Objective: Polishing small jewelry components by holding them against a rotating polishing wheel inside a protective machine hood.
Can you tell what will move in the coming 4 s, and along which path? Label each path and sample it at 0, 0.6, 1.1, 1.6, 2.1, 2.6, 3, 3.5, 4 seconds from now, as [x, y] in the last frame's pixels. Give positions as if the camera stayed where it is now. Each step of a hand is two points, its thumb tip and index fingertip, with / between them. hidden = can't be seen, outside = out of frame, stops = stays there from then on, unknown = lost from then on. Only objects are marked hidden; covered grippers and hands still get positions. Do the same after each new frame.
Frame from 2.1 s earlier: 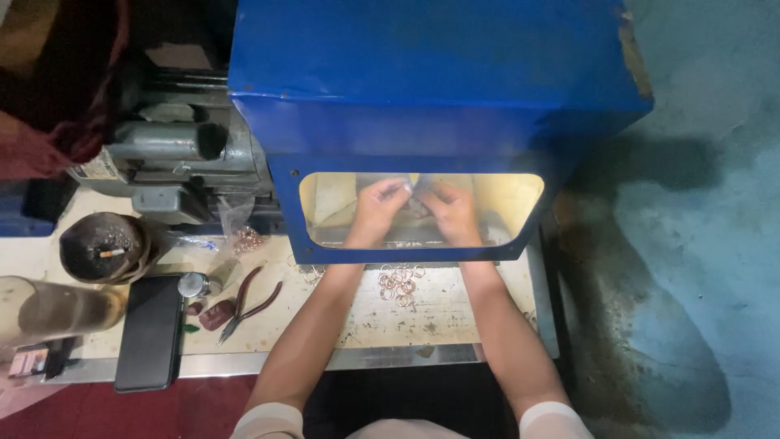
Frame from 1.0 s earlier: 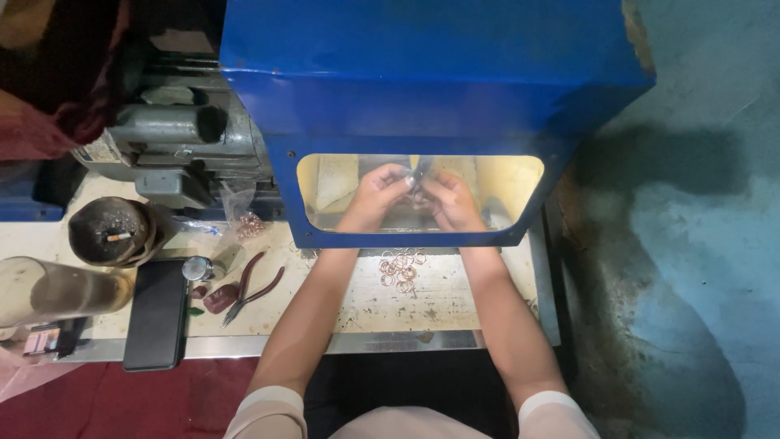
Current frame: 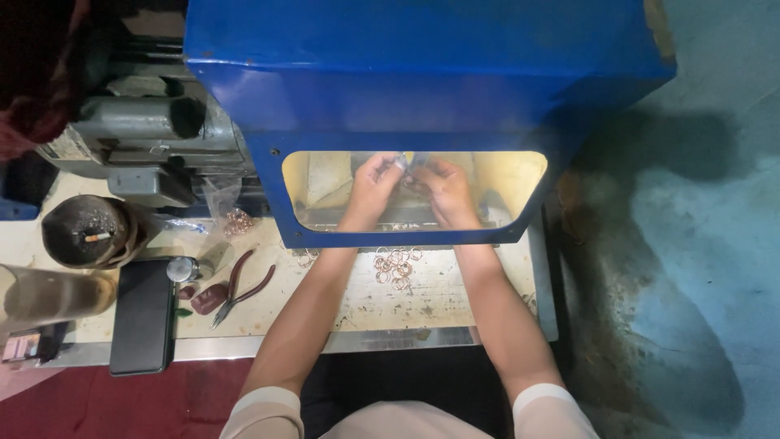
small metal ring: [406, 166] [405, 168] [402, 166] [404, 180] [407, 193] [408, 188] [403, 168] [406, 168] [407, 182]
left hand: [404, 163]/[407, 158] [404, 165]/[406, 163] [401, 159]/[403, 158] [400, 177]/[409, 177] [405, 193]/[415, 190] [405, 194]/[412, 187] [405, 168]/[410, 161] [402, 171]/[408, 165] [400, 187]/[404, 183]
right hand: [407, 167]/[412, 165] [407, 176]/[414, 177] [398, 169]/[402, 167] [402, 184]/[404, 186] [409, 194]/[409, 196] [410, 189]/[408, 190] [406, 167]/[406, 175] [409, 168]/[411, 177] [407, 180]/[405, 186]

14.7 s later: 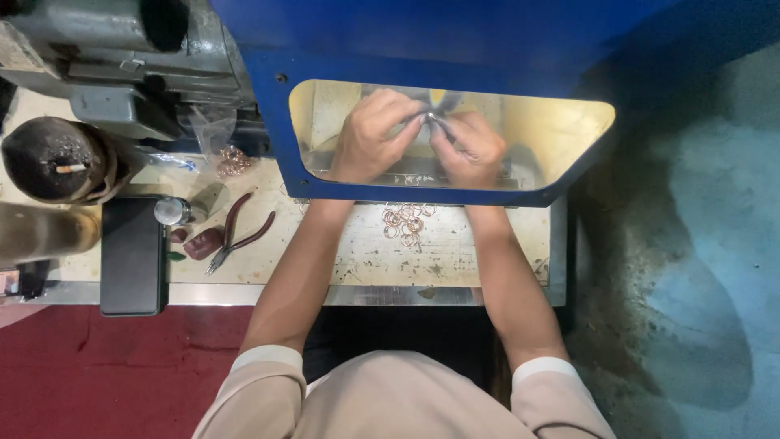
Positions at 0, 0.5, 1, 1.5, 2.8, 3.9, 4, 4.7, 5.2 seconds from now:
small metal ring: [429, 116] [436, 117] [434, 113] [429, 108] [431, 111] [426, 311] [431, 334] [438, 354] [436, 352]
left hand: [425, 115]/[428, 108] [440, 117]/[443, 112] [432, 107]/[435, 101] [428, 104]/[431, 98] [429, 110]/[429, 98] [426, 309]/[430, 303] [424, 333]/[430, 328] [430, 351]/[443, 344] [423, 347]/[430, 339]
right hand: [430, 118]/[428, 122] [435, 122]/[439, 122] [439, 114]/[440, 127] [432, 110]/[431, 121] [437, 111]/[434, 114] [411, 315]/[425, 311] [426, 342]/[439, 335] [436, 361]/[445, 361] [435, 358]/[442, 352]

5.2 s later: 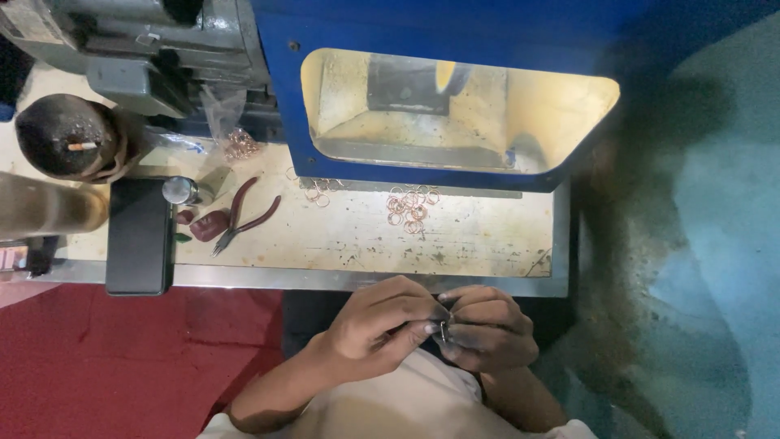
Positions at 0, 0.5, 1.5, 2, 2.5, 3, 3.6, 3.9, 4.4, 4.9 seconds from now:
small metal ring: [442, 330] [441, 329] [417, 228] [425, 107] [437, 96] [437, 100] [432, 101] [434, 113] [438, 108] [435, 99]
left hand: [430, 322]/[437, 316] [430, 321]/[433, 316] [410, 229]/[421, 221] [417, 109]/[418, 102] [432, 95]/[436, 89] [435, 97]/[439, 90] [430, 101]/[424, 88] [432, 112]/[430, 101] [434, 108]/[435, 98] [434, 99]/[437, 91]
right hand: [441, 339]/[448, 332] [439, 340]/[446, 335] [415, 234]/[427, 236] [425, 114]/[431, 111] [441, 102]/[440, 116] [442, 102]/[439, 113] [437, 104]/[436, 105] [439, 116]/[438, 114] [431, 113]/[431, 112] [440, 103]/[436, 114]

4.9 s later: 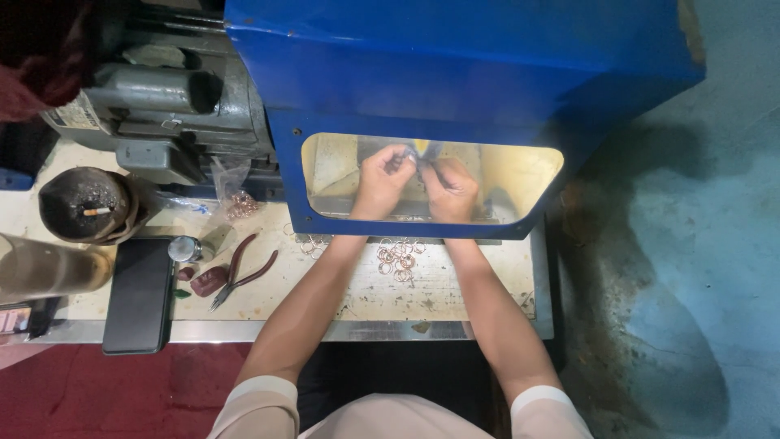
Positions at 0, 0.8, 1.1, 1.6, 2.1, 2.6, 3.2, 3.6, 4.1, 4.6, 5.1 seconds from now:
small metal ring: [417, 159] [414, 166] [412, 163] [413, 162] [414, 160] [405, 171] hidden hidden hidden hidden hidden
small metal ring: hidden hidden hidden hidden hidden hidden hidden hidden [388, 176] [398, 174] [400, 159]
left hand: [416, 158]/[418, 151] [413, 165]/[414, 157] [411, 161]/[412, 154] [414, 159]/[415, 155] [414, 156]/[414, 153] [403, 176]/[397, 163] [309, 237]/[311, 228] [319, 301]/[318, 290] [337, 277]/[320, 246] [401, 175]/[399, 164] [398, 169]/[397, 160]
right hand: [421, 162]/[418, 171] [415, 165]/[418, 166] [413, 164]/[418, 169] [412, 161]/[415, 170] [417, 161]/[416, 171] [402, 173]/[403, 172] [389, 241]/[391, 235] [385, 214]/[388, 219] [388, 181]/[396, 197] [389, 180]/[396, 188] [381, 257]/[385, 233]

